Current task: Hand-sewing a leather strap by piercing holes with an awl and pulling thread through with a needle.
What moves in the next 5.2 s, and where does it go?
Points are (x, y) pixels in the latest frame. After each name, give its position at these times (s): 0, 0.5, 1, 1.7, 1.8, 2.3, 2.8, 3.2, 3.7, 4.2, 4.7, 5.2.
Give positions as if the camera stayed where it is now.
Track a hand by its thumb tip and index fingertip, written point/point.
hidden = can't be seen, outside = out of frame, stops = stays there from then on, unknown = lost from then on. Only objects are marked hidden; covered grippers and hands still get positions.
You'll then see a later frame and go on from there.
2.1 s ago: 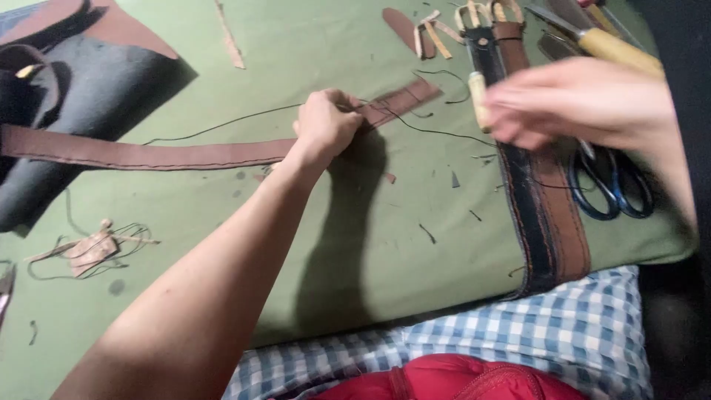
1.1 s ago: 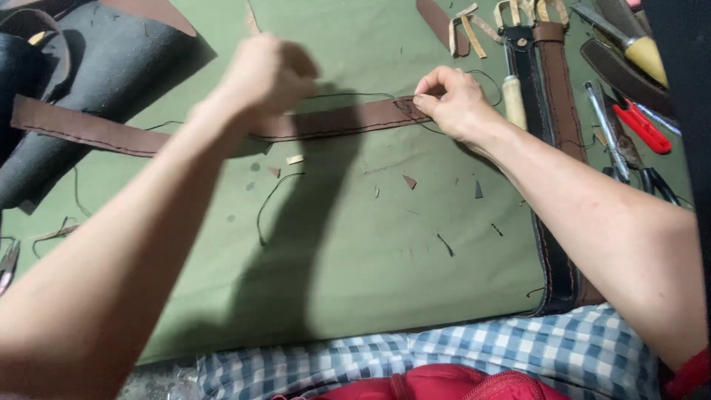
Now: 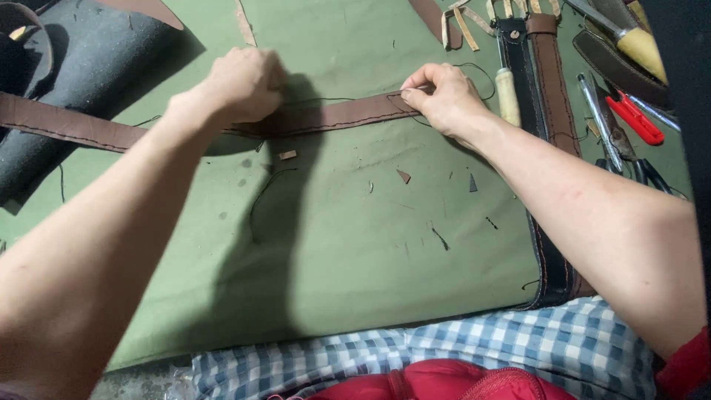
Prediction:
brown leather strap: (239, 128) (241, 119) (240, 118) (236, 119) (235, 119) (231, 119) (230, 119) (236, 133) (275, 127) (263, 131) (233, 127) (235, 125)
black sewing thread: (350, 98) (398, 97) (405, 100) (391, 98) (390, 99) (389, 98) (378, 108) (359, 135) (368, 125) (377, 117) (370, 90) (379, 149)
left hand: (267, 94)/(280, 84) (398, 102)/(380, 108) (400, 91)/(379, 111) (360, 107)/(359, 116) (360, 111)/(357, 118) (360, 106)/(356, 111) (353, 105)/(352, 97) (309, 112)/(314, 118) (375, 87)/(387, 96) (349, 95)/(346, 101) (241, 48)/(244, 52) (391, 132)/(370, 121)
right hand: (405, 94)/(406, 94) (406, 92)/(404, 91) (407, 91)/(406, 88) (405, 92)/(405, 92) (405, 93)/(406, 92) (399, 92)/(403, 91) (391, 97)/(397, 95) (395, 97)/(399, 94) stops

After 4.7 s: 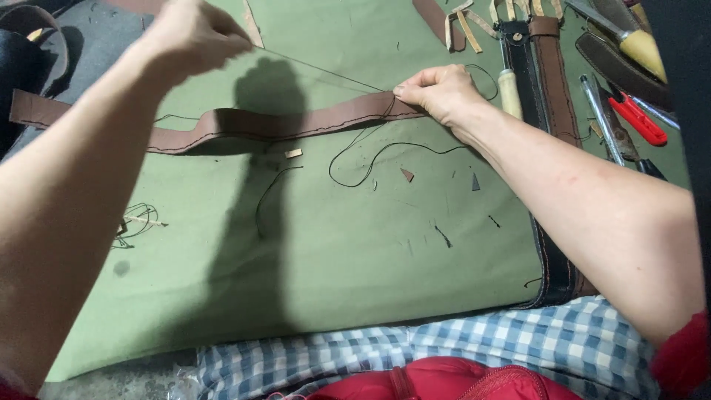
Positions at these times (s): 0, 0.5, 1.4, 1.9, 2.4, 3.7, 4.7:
awl with pale wooden handle: (510, 93) (510, 93) (510, 93) (510, 93) (510, 93) (432, 145) (412, 135)
black sewing thread: (372, 89) (381, 146) (398, 139) (402, 161) stops
left hand: (247, 48)/(250, 51) (393, 129)/(372, 118) (367, 154)/(383, 158) (366, 88)/(380, 91) (386, 97)/(377, 100) (381, 100)/(380, 102) (381, 104)/(384, 103)
right hand: (395, 92)/(401, 94) (397, 90)/(403, 93) (400, 91)/(400, 93) (411, 88)/(406, 91) (409, 87)/(402, 88) (406, 112)/(402, 128) (398, 109)/(393, 118)

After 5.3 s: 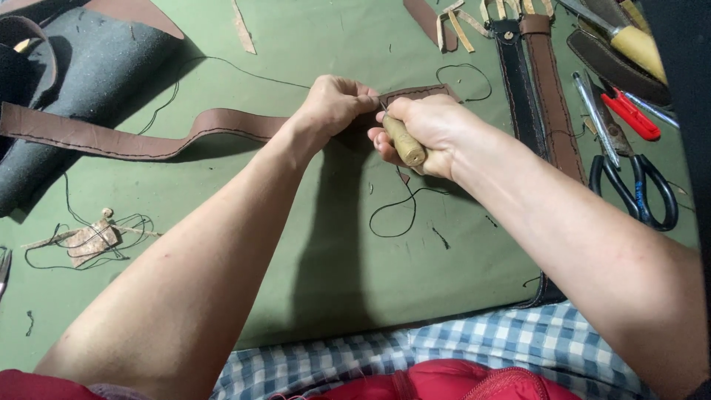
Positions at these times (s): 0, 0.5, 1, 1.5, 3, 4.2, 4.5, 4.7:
awl with pale wooden handle: (402, 140) (405, 138) (429, 146) (431, 117) (420, 160) (410, 150) (427, 147) (432, 151)
right hand: (389, 113)/(384, 121) (391, 112)/(382, 120) (406, 116)/(408, 78) (406, 105)/(394, 90) (394, 116)/(385, 102) (382, 112)/(394, 96) (397, 115)/(394, 90) (397, 118)/(395, 103)

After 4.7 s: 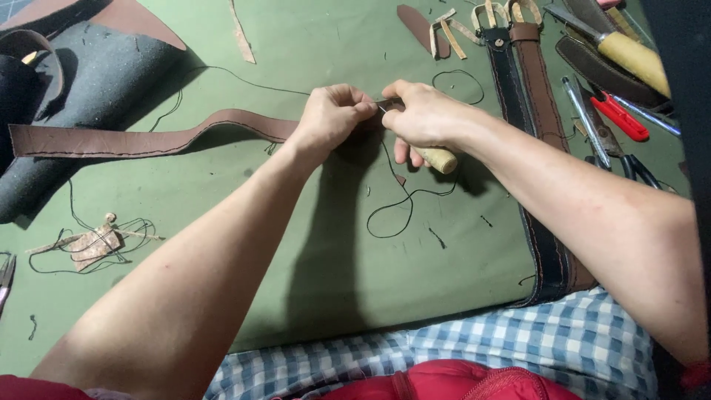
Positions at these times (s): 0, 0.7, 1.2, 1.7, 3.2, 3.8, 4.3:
brown leather strap: (235, 118) (239, 120) (241, 129) (247, 126) (247, 141) (249, 138) (239, 125)
awl with pale wooden handle: (428, 151) (417, 159) (413, 168) (411, 160) (400, 150) (401, 148) (401, 154)
black sewing thread: (393, 172) (393, 172) (393, 172) (393, 172) (363, 86) (362, 90) (367, 99)
left hand: (374, 109)/(375, 109) (372, 105)/(375, 98) (377, 109)/(378, 106) (383, 119)/(381, 117) (364, 78)/(356, 85) (353, 96)/(351, 102) (370, 110)/(367, 107)
right hand: (393, 119)/(391, 106) (394, 112)/(390, 104) (393, 114)/(389, 108) (390, 110)/(379, 123) (385, 131)/(371, 103) (385, 133)/(371, 104) (379, 128)/(381, 98)

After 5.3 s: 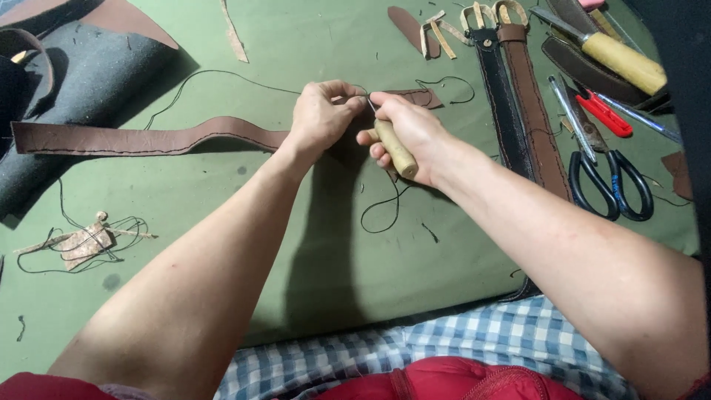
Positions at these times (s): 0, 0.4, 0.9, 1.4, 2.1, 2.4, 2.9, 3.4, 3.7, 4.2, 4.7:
awl with pale wooden handle: (393, 144) (399, 133) (413, 144) (440, 130) (480, 108) stops
black sewing thread: (394, 184) (394, 184) (394, 184) (394, 184) (377, 158) stops
left hand: (363, 100)/(365, 94) (355, 100)/(359, 102) (355, 97)/(358, 108) (352, 105)/(355, 115) (356, 108)/(354, 111) stops
right hand: (379, 112)/(375, 98) (378, 104)/(366, 104) (394, 110)/(400, 74) (391, 98)/(392, 91) (368, 102)/(372, 109) (365, 109)/(373, 125) (366, 102)/(371, 107) (364, 118)/(378, 96) (362, 108)/(369, 106) (365, 124)/(378, 103) (365, 112)/(371, 114)

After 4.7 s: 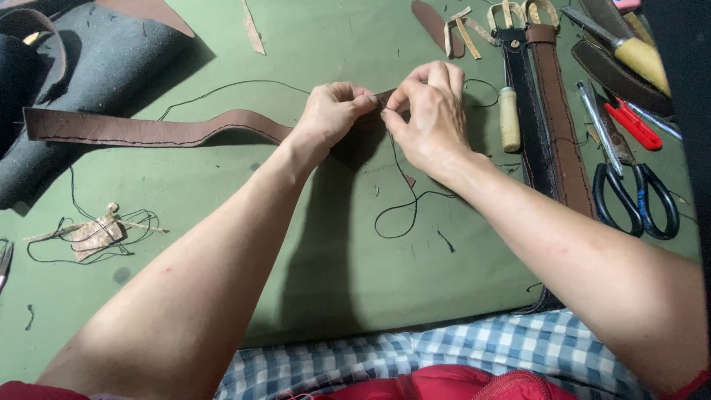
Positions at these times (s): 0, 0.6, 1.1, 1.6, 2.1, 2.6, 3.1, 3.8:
black sewing thread: (396, 159) (397, 155) (401, 158) (403, 158) (398, 156) (402, 156) (417, 157) (410, 158)
left hand: (375, 98)/(373, 106) (375, 93)/(374, 103) (359, 84)/(357, 76) (385, 92)/(387, 101) (376, 97)/(378, 97) (374, 100)/(380, 95) (379, 100)/(385, 90) (383, 101)/(386, 89)
right hand: (387, 112)/(393, 113) (387, 84)/(392, 84) (391, 87)/(396, 85) (414, 83)/(398, 86) (404, 114)/(398, 118) (406, 108)/(398, 117) (407, 116)/(406, 113) (386, 95)/(391, 96)

